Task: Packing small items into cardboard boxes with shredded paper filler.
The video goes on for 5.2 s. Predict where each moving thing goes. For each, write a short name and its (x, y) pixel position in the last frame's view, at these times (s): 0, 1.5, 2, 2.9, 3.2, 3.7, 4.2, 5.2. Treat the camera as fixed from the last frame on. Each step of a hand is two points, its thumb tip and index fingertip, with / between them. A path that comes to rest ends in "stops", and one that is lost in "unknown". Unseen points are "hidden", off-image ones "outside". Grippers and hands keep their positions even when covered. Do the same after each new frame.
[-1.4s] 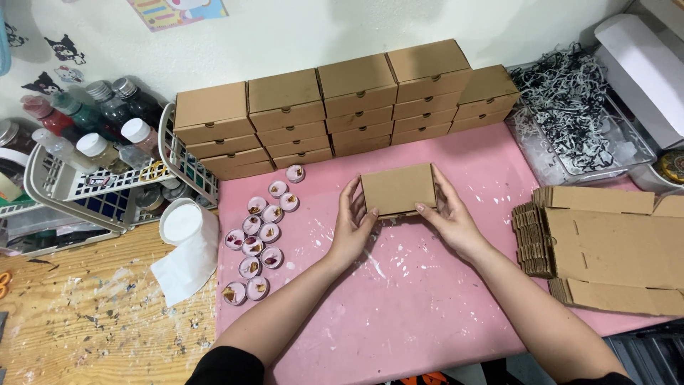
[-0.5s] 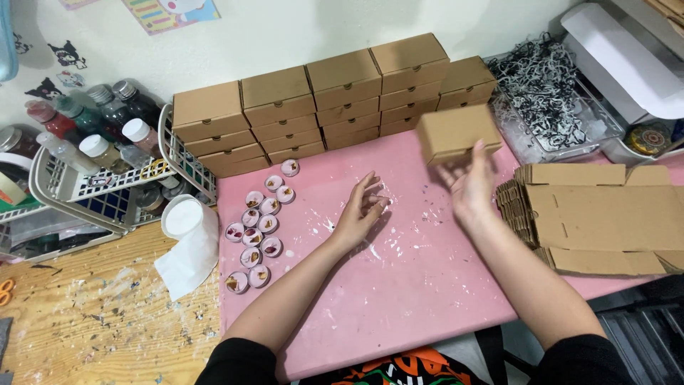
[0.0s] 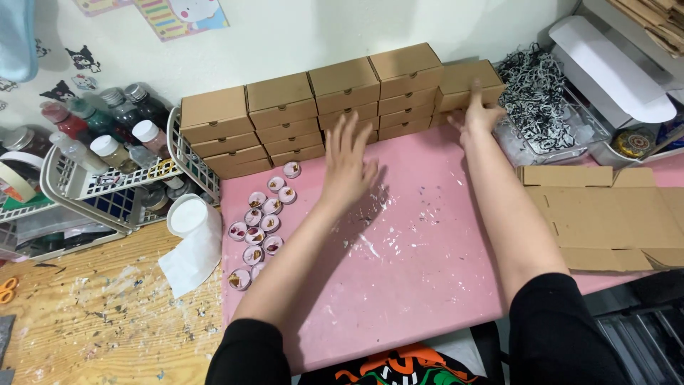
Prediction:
foldable brown cardboard mailer box: (607, 217) (606, 222) (412, 189) (385, 212) stops
left hand: (375, 158)/(368, 123) (510, 254)/(512, 224) (369, 160)/(377, 143) (374, 249)/(367, 214) (383, 254)/(370, 206) (368, 292)/(376, 207) (372, 285)/(375, 207) (375, 251)/(372, 243)
right hand: (481, 77)/(480, 97) (555, 180)/(557, 181) (414, 248)/(405, 221) (426, 252)/(401, 191) (392, 253)/(385, 202) (391, 241)/(389, 203) (407, 209)/(393, 201) (400, 255)/(412, 243)

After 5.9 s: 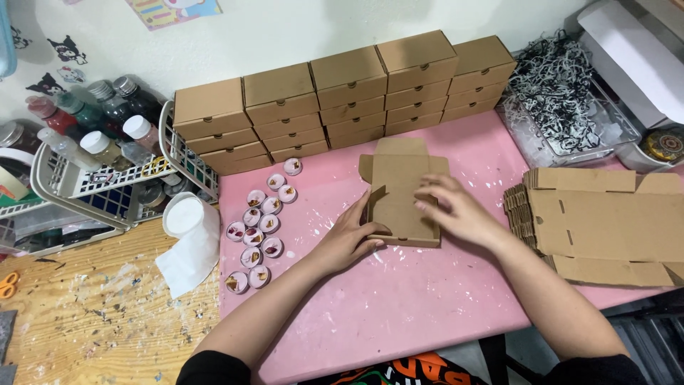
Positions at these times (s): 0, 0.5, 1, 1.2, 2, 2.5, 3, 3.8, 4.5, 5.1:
foldable brown cardboard mailer box: (405, 205) (410, 213) (420, 216) stops
bunch of black and white shredded paper: hidden hidden (579, 110) (575, 110) (525, 105) (425, 117) (410, 147) (410, 164) (424, 191) (414, 218)
left hand: (383, 245)/(386, 232) (388, 251)/(389, 234) (439, 208)/(439, 172) (524, 161)/(526, 116) (510, 106)/(512, 103) (423, 124)/(430, 115) (409, 152)/(415, 144) (405, 171)/(415, 163) (418, 190)/(420, 177) (406, 207)/(409, 199)
right hand: (418, 213)/(412, 200) (555, 142)/(596, 128) (590, 112)/(601, 104) (590, 108)/(607, 100) (588, 121)/(584, 106) (582, 135)/(623, 97) (511, 145)/(511, 111) (617, 70)/(610, 68) (450, 171)/(440, 142) (437, 213)/(426, 206)

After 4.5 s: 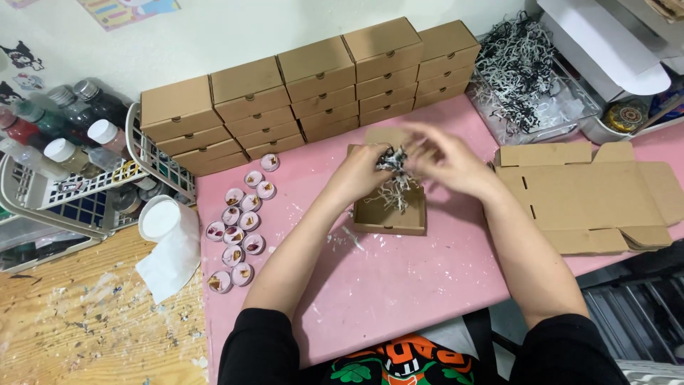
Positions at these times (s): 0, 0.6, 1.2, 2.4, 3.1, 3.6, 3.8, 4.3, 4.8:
bunch of black and white shredded paper: (394, 174) (388, 203) (389, 214) (403, 207) (405, 207) (409, 208) (393, 213) stops
small clear plastic bag: hidden hidden hidden hidden (511, 115) (498, 106) (450, 131) (393, 191) (383, 199)
left hand: (389, 174)/(391, 161) (379, 192)/(382, 184) (369, 207)/(372, 203) (390, 218)/(389, 201) (391, 218)/(390, 201) (391, 220)/(399, 197) (394, 215)/(397, 187) (387, 171)/(385, 141) (381, 181)/(382, 169)
right hand: (418, 152)/(406, 124) (409, 195)/(399, 190) (412, 202)/(410, 196) (524, 88)/(530, 68) (516, 114)/(519, 106) (514, 100)/(513, 98) (467, 126)/(465, 122) (395, 185)/(404, 162) (399, 189)/(395, 171)

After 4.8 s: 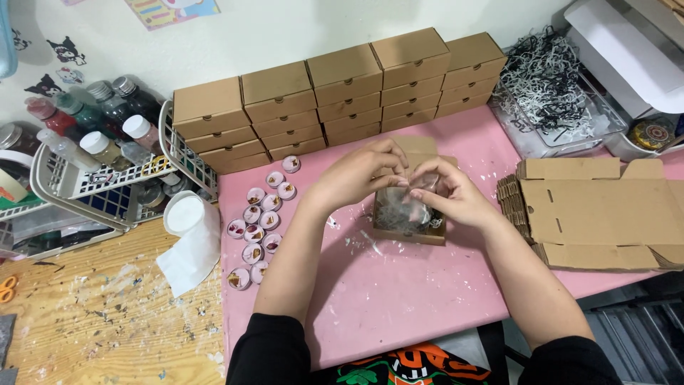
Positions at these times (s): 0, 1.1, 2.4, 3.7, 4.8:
small clear plastic bag: (402, 203) (378, 160) (298, 136) (391, 223) (398, 219)
pink tealight candle with dried petals: (286, 190) hidden (331, 181) (399, 186) (401, 222)
left hand: (402, 185)/(403, 173) (361, 147)/(357, 146) (284, 134)/(283, 130) (388, 214)/(391, 210) (397, 206)/(394, 199)
right hand: (417, 194)/(415, 176) (400, 210)/(395, 208) (339, 196)/(333, 175) (418, 192)/(410, 170) (410, 200)/(408, 196)

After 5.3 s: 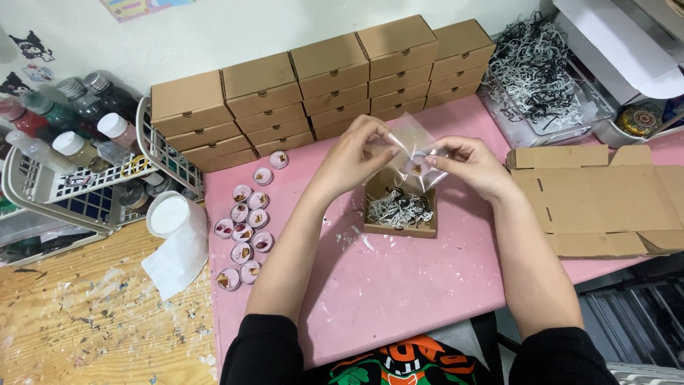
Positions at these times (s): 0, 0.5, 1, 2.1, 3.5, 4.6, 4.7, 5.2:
foldable brown cardboard mailer box: (401, 204) (401, 204) (397, 197) (402, 196) (387, 180) stops
small clear plastic bag: (413, 154) (408, 161) (393, 189) (390, 194) (390, 194) hidden hidden hidden
pink tealight candle with dried petals: (417, 165) (420, 170) (401, 196) (391, 200) (391, 200) hidden hidden hidden
left hand: (397, 153)/(387, 143) (379, 180)/(370, 132) (379, 235)/(359, 168) (385, 235)/(373, 178) (378, 210)/(351, 169) (365, 190)/(357, 167) (366, 192)/(357, 170) (363, 190)/(360, 178)
right hand: (429, 163)/(424, 153) (431, 163)/(426, 136) (412, 189)/(401, 171) (429, 177)/(430, 177) (434, 164)/(412, 153) (409, 191)/(406, 168) (409, 192)/(407, 167) (409, 194)/(404, 176)

